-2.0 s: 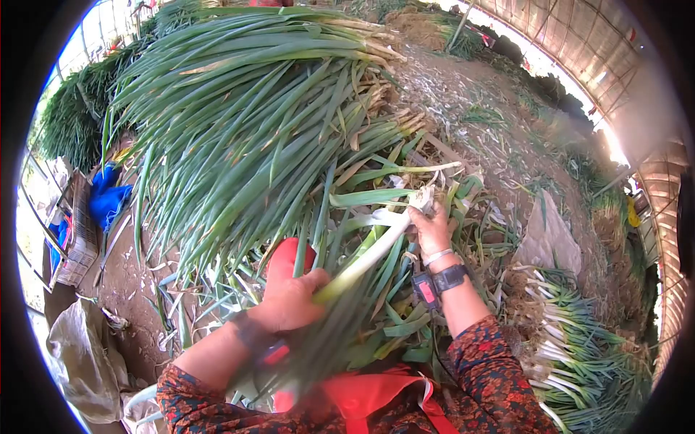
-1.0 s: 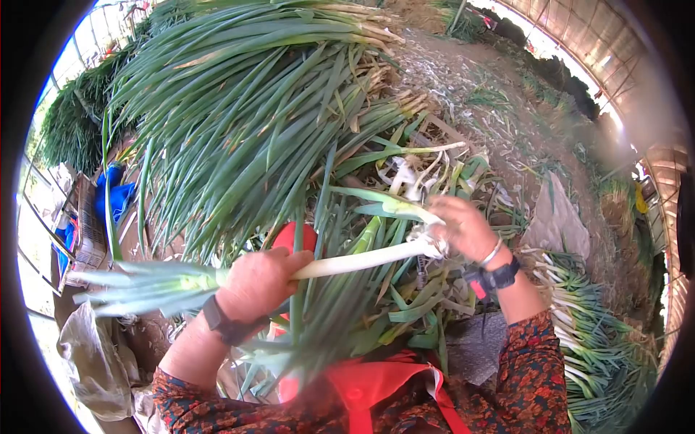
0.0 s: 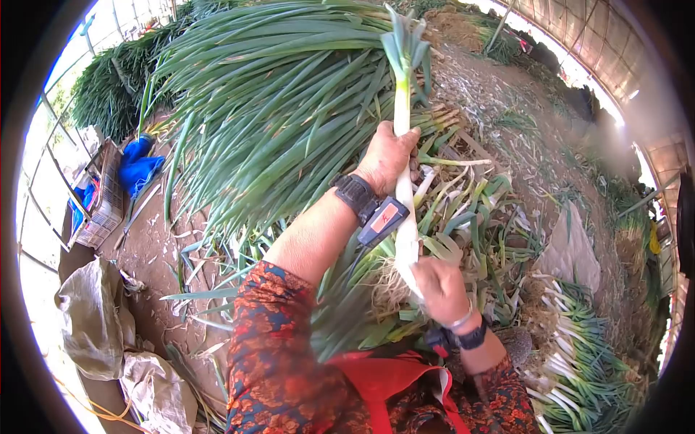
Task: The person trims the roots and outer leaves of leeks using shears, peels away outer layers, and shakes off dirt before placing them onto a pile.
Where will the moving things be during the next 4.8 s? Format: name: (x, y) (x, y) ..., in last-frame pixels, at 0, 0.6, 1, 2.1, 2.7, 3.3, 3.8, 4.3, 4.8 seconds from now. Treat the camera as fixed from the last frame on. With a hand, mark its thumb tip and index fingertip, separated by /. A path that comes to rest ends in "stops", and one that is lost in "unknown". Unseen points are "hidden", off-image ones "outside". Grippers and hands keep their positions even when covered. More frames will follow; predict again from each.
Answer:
leek with long white stalk: (403, 163) (408, 143) (399, 151) (425, 150) (422, 158) (401, 152) (451, 216) (560, 256) hidden
left hand: (419, 132)/(409, 138) (419, 108)/(408, 111) (416, 128)/(410, 134) (449, 143)/(440, 145) (425, 130)/(440, 131) (410, 131)/(402, 141) (458, 231)/(455, 231) (542, 269)/(546, 254) (413, 219)/(408, 215)
right hand: (412, 268)/(417, 282) (446, 229)/(447, 225) (408, 253)/(422, 258) (440, 264)/(440, 257) (455, 251)/(442, 252) (428, 336)/(437, 335) (448, 290)/(449, 280) (513, 300)/(514, 295) (564, 262)/(562, 260)

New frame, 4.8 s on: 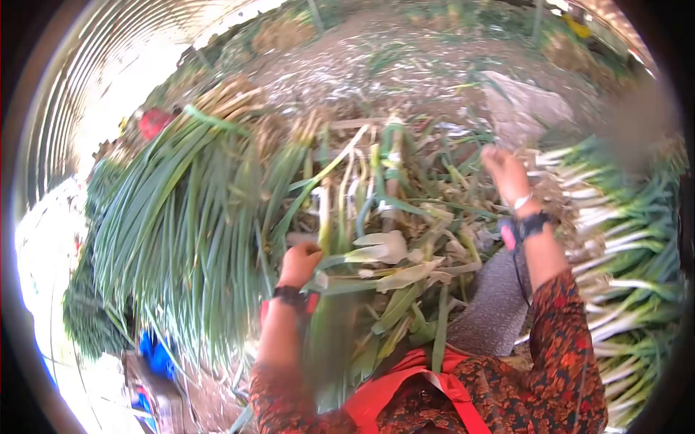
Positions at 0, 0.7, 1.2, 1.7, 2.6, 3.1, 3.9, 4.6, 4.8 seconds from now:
thick leek: (326, 222) (318, 207) (332, 218) (332, 218) (332, 218) (307, 229) (312, 240) (321, 257) (321, 256)
metal shears: hidden hidden hidden hidden hidden (375, 285) (371, 282) (351, 295) (353, 294)
peeled outer leek leaf: hidden (354, 256) (351, 256) (348, 284) (333, 260) (333, 255) (338, 251) (337, 249) (341, 244)
left hand: (320, 254)/(317, 252) (322, 236)/(309, 230) (317, 243)/(305, 237) (332, 285)/(316, 272) (332, 259)/(312, 249) (307, 279)/(294, 268) (311, 288)/(299, 280) (309, 287)/(311, 283) (305, 281)/(308, 280)
right hand: (483, 156)/(484, 153) (377, 276)/(387, 241) (384, 277)/(388, 240) (398, 338)/(386, 306) (373, 309)/(364, 273) (379, 273)/(385, 261) (371, 288)/(368, 252) (391, 327)/(381, 309) (386, 325)/(388, 309)

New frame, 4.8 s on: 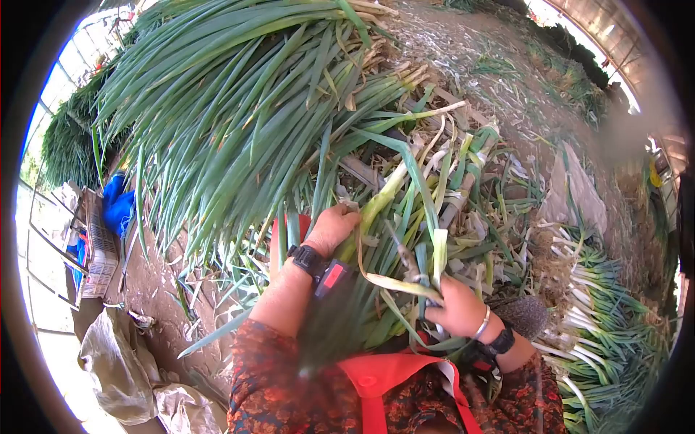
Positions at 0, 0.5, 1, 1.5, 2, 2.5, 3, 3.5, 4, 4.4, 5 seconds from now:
thick leek: (380, 201) (383, 193) (379, 191) (384, 189) (387, 190) (388, 184) (372, 192) (390, 161) (405, 153) (388, 149) (390, 146)
thin curved leek: hidden hidden hidden hidden hidden hidden hidden (431, 186) (421, 167) (402, 161) (417, 155)
metal shears: (409, 261) (416, 238) (408, 212) (416, 199) (430, 186) (435, 216) (432, 205) (450, 250) (446, 199) (431, 210) (457, 202)
peeled outer leek leaf: (429, 206) (438, 186) (442, 175) (435, 159) (441, 154) (445, 174) (450, 167) (468, 203) (469, 163) (455, 173) (470, 170)
left hand: (357, 217)/(355, 217) (350, 213)/(349, 201) (351, 213)/(351, 203) (369, 229)/(366, 214) (382, 236)/(380, 219) (379, 232)/(369, 213) (369, 236)/(359, 234) (396, 210)/(396, 203) (407, 191)/(392, 185) (394, 188)/(377, 184) (385, 197)/(377, 188)
right hand: (427, 310)/(435, 294) (422, 271)/(432, 257) (424, 264)/(435, 249) (417, 230)/(429, 217) (433, 215)/(443, 203) (438, 255)/(447, 245) (430, 243)/(439, 232) (450, 294)/(459, 281) (440, 227)/(450, 218) (434, 245)/(441, 231) (455, 237)/(470, 221)

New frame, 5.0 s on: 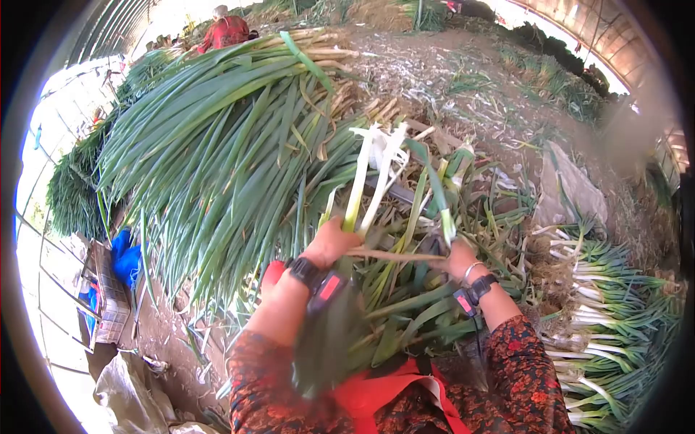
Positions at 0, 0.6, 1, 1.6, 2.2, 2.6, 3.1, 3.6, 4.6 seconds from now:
thick leek: (357, 190) (377, 222) (346, 245) (368, 282) (391, 305) (391, 325) (368, 260) (456, 275) (597, 297)
thin curved leek: (378, 195) (405, 253) (377, 272) (397, 337) (394, 347) (394, 366) (393, 294) (467, 282) (595, 308)
metal shears: (432, 230) hidden hidden hidden hidden (433, 253) stops
left hand: (356, 239)/(349, 231) (365, 295)/(363, 275) (326, 321)/(328, 296) (322, 358)/(336, 328) (325, 359)/(331, 337) (325, 375)/(329, 352) (338, 329)/(340, 307) (343, 355)/(353, 314) (364, 291)/(363, 274)
right hand: (434, 265)/(449, 247) (452, 207)/(449, 203) (553, 203)/(558, 207) (439, 241)/(432, 215) (486, 229)/(488, 225) (470, 263)/(478, 264) (487, 236)/(499, 208) (483, 257)/(487, 255) (596, 290)/(592, 292)

